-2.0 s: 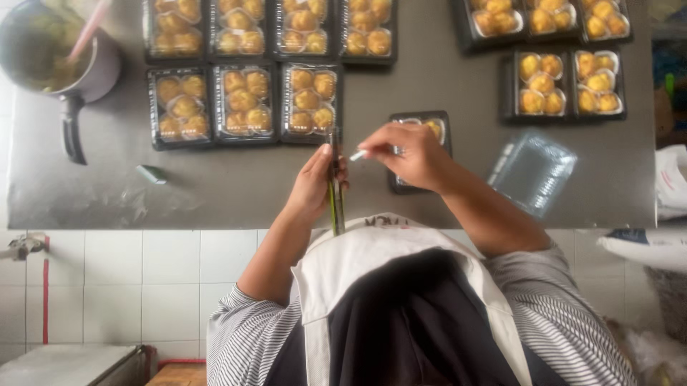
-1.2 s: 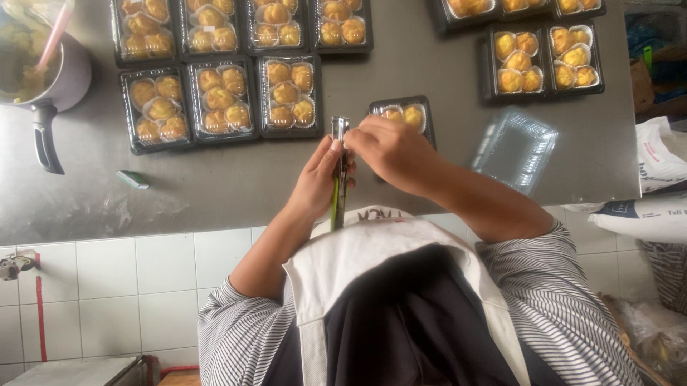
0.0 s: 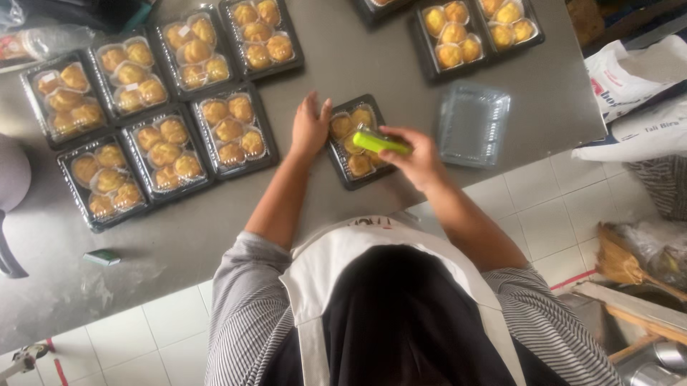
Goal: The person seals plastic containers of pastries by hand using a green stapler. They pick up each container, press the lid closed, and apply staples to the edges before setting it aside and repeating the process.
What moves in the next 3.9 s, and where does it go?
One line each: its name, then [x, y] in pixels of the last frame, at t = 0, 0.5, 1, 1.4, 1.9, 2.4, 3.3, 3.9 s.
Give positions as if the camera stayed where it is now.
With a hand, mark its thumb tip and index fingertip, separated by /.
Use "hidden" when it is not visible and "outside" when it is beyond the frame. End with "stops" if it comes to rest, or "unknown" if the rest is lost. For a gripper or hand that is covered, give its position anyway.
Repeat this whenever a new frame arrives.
green stapler: [380, 143] [411, 100] [342, 96] [349, 79] [484, 151] [495, 137] [503, 155] [482, 138]
black tray of pastries: [360, 142] [382, 164] [372, 161] [372, 157] [330, 119] [238, 122] stops
black tray of pastries: [451, 35] [451, 35] [451, 35] [451, 35] [451, 35] [451, 35] [451, 35] [357, 51]
clear plastic lid: hidden hidden hidden hidden hidden hidden [432, 143] [440, 82]
left hand: [329, 101]/[314, 91] [354, 145]/[352, 147] [355, 144]/[351, 147] [342, 129]/[341, 134] [347, 138]/[323, 96] [383, 121]/[374, 93] [385, 106]/[402, 109] [339, 74]/[318, 64]
right hand: [385, 155]/[381, 135] [403, 90]/[390, 83] [329, 101]/[338, 95] [331, 81]/[336, 93] [476, 132]/[477, 132] [477, 136]/[497, 134] [482, 127]/[494, 137] [463, 125]/[464, 121]

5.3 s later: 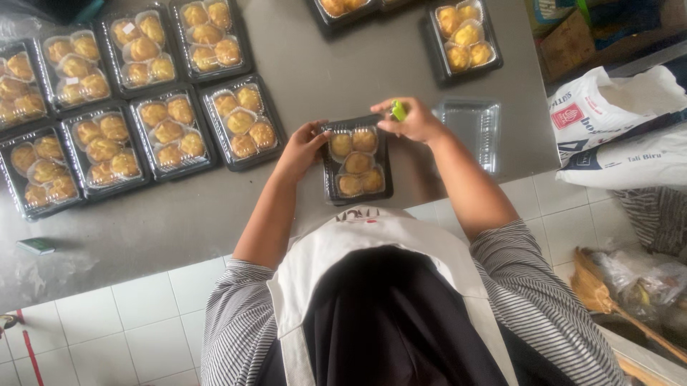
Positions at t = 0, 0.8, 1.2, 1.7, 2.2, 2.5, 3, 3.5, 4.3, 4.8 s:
green stapler: [398, 110] [338, 85] [324, 100] [426, 125] [430, 164] [422, 126] [396, 135] [399, 144] [363, 95] [361, 90]
black tray of pastries: [356, 162] [365, 164] [365, 165] [365, 154] [374, 150] [375, 161] [359, 176] [359, 176] [366, 172] [366, 167]
clear plastic lid: [356, 162] [365, 165] [365, 165] [365, 154] [374, 150] [375, 161] [359, 176] [359, 176] [366, 172] [366, 167]
left hand: [328, 132]/[327, 122] [345, 137]/[343, 138] [350, 140]/[343, 142] [325, 153]/[318, 150] [388, 109]/[386, 107] [355, 124]/[353, 122] [369, 150]/[366, 139] [377, 151]/[379, 143] [358, 141]/[352, 139] [362, 166]/[345, 131]
right hand: [381, 122]/[375, 108] [324, 89]/[331, 88] [312, 104]/[325, 89] [406, 120]/[414, 125] [417, 156]/[419, 153] [411, 137]/[417, 130] [387, 149]/[392, 133] [388, 154]/[395, 147] [352, 94]/[360, 92] [347, 90]/[357, 88]

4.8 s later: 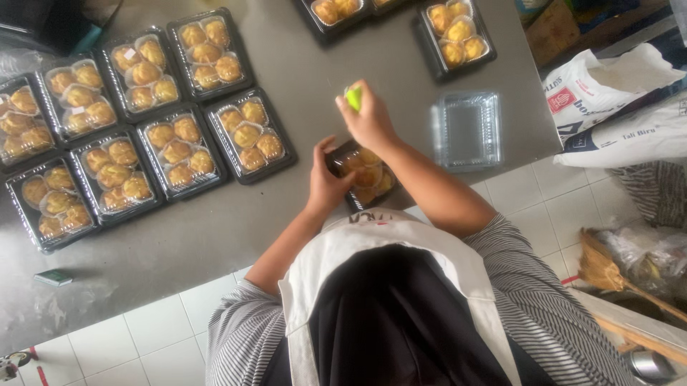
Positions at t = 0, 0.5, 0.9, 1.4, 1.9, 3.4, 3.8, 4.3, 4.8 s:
green stapler: [353, 99] [471, 131] [463, 156] [449, 138] [442, 134] [402, 129] [406, 129] [414, 126] [420, 134]
black tray of pastries: [363, 175] [283, 42] [226, 37] stops
black tray of pastries: [334, 11] [334, 11] outside [337, 23] [351, 121] [311, 144] stops
clear plastic lid: [363, 175] [283, 42] [226, 37] stops
stack of clear plastic lids: [467, 131] [467, 131] [467, 131] [455, 120] [442, 117] [414, 126] [411, 130] [418, 131] [425, 136]
left hand: [359, 173]/[341, 141] [314, 62]/[278, 23] [325, 31]/[304, 14] [324, 71]/[313, 66] [323, 167]/[300, 149] [384, 187]/[389, 147] [379, 187]/[387, 153] [386, 179]/[401, 146] [386, 167]/[398, 143]
right hand: [339, 100]/[349, 97] [452, 126]/[456, 126] [440, 160]/[460, 145] [433, 148]/[447, 142] [430, 146]/[433, 141] [390, 138]/[402, 132] [392, 141]/[395, 137] [404, 136]/[415, 134] [407, 142]/[418, 136]

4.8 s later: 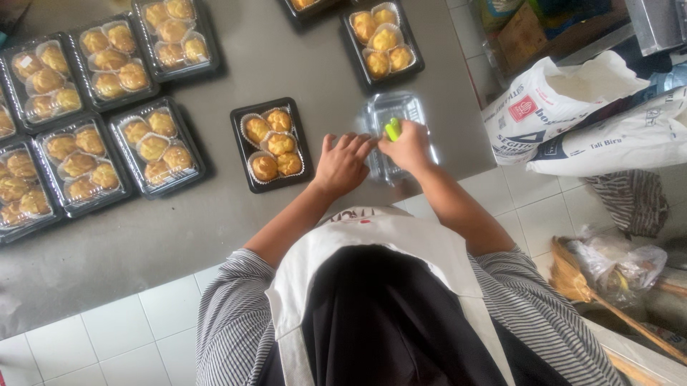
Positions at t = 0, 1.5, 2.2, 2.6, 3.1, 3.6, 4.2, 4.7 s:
green stapler: [393, 131] [409, 127] [461, 105] [372, 105] [377, 108] [349, 69] [294, 87] [424, 164]
black tray of pastries: [272, 145] [272, 145] [272, 145] [337, 132] [344, 157] [334, 157] [337, 160] [340, 155]
clear plastic lid: hidden [399, 129] [381, 97] [334, 132] [344, 158] stops
stack of clear plastic lids: [400, 134] [442, 116] stops
left hand: [359, 164]/[371, 140] [389, 145]/[369, 88] [282, 70]/[260, 65] [300, 95]/[296, 101] [305, 130]/[303, 131] [313, 131]/[315, 136] [314, 133]/[316, 139] [315, 137]/[305, 136]
right hand: [380, 139]/[391, 133] [384, 137]/[382, 134] [441, 88]/[442, 88] [360, 115]/[365, 110] [361, 111]/[367, 113] [332, 64]/[335, 66] [276, 91]/[294, 86] [404, 156]/[406, 158]

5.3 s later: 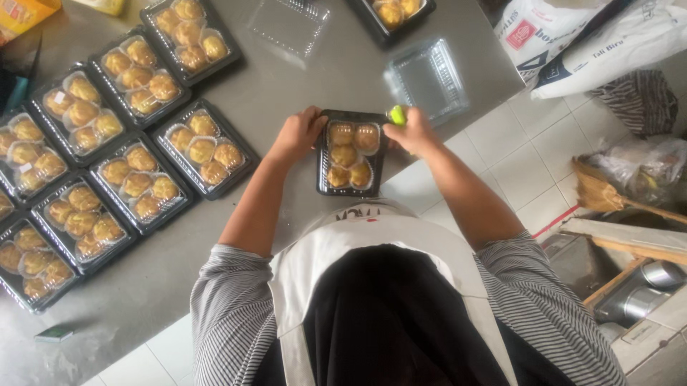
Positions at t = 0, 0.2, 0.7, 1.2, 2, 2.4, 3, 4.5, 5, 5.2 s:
green stapler: [397, 116] [386, 115] [377, 122] [377, 126] [375, 133] [375, 127] [327, 146] [369, 126] [377, 113] [376, 111]
black tray of pastries: [351, 153] [346, 160] [335, 168] [333, 175] [335, 174] [334, 176] [339, 176] [333, 176] [340, 170] [337, 169]
clear plastic lid: [351, 153] [348, 159] [338, 167] [336, 173] [338, 173] [337, 175] [344, 174] [337, 175] [342, 169] [340, 168]
left hand: [325, 118]/[322, 119] [316, 130]/[311, 128] [302, 146]/[299, 144] [318, 150]/[312, 148] [327, 151]/[310, 151] [334, 144]/[326, 140] [322, 158]/[318, 150] [330, 152]/[321, 148] [311, 148]/[309, 139] [306, 161]/[300, 150]
right hand: [388, 125]/[398, 113] [376, 126]/[380, 122] [364, 137]/[371, 126] [361, 140]/[368, 137] [362, 140]/[366, 134] [362, 137]/[369, 133] [333, 155]/[336, 144] [364, 139]/[363, 131] [363, 129]/[370, 125] [364, 127]/[368, 124]

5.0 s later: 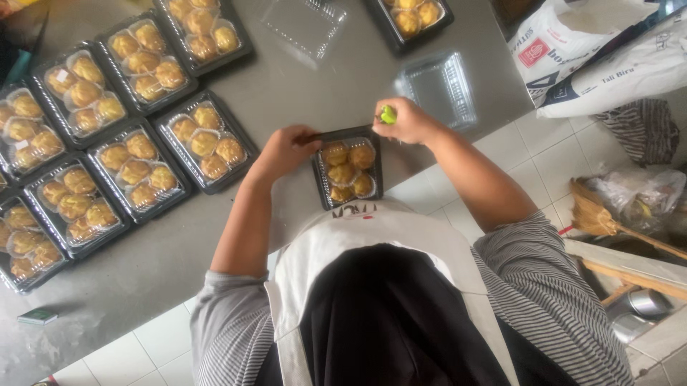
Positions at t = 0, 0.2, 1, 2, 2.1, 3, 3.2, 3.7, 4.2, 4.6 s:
green stapler: [388, 115] [387, 113] [389, 128] [360, 101] [367, 89] [377, 105] [377, 95] [351, 123] [351, 129] [340, 120]
black tray of pastries: [348, 168] [346, 166] [344, 173] [333, 152] [326, 139] [350, 157] [353, 156] [354, 160] [355, 159] [365, 164]
clear plastic lid: [348, 168] [346, 166] [344, 173] [333, 152] [326, 139] [350, 157] [353, 156] [354, 160] [355, 159] [365, 164]
left hand: [319, 145]/[317, 135] [312, 157]/[307, 145] [305, 163]/[309, 153] [310, 141]/[300, 137] [293, 136]/[287, 141] [333, 124]/[332, 127] [332, 131]/[334, 133] [335, 133]/[336, 134] [336, 136]/[335, 135] [349, 142]/[345, 142]
right hand: [372, 129]/[379, 127] [373, 128]/[378, 125] [376, 141]/[378, 137] [346, 115]/[349, 112] [347, 97]/[352, 89] [367, 123]/[363, 108] [373, 108]/[372, 89] [359, 135]/[367, 125] [356, 140]/[364, 129] [342, 131]/[347, 121]

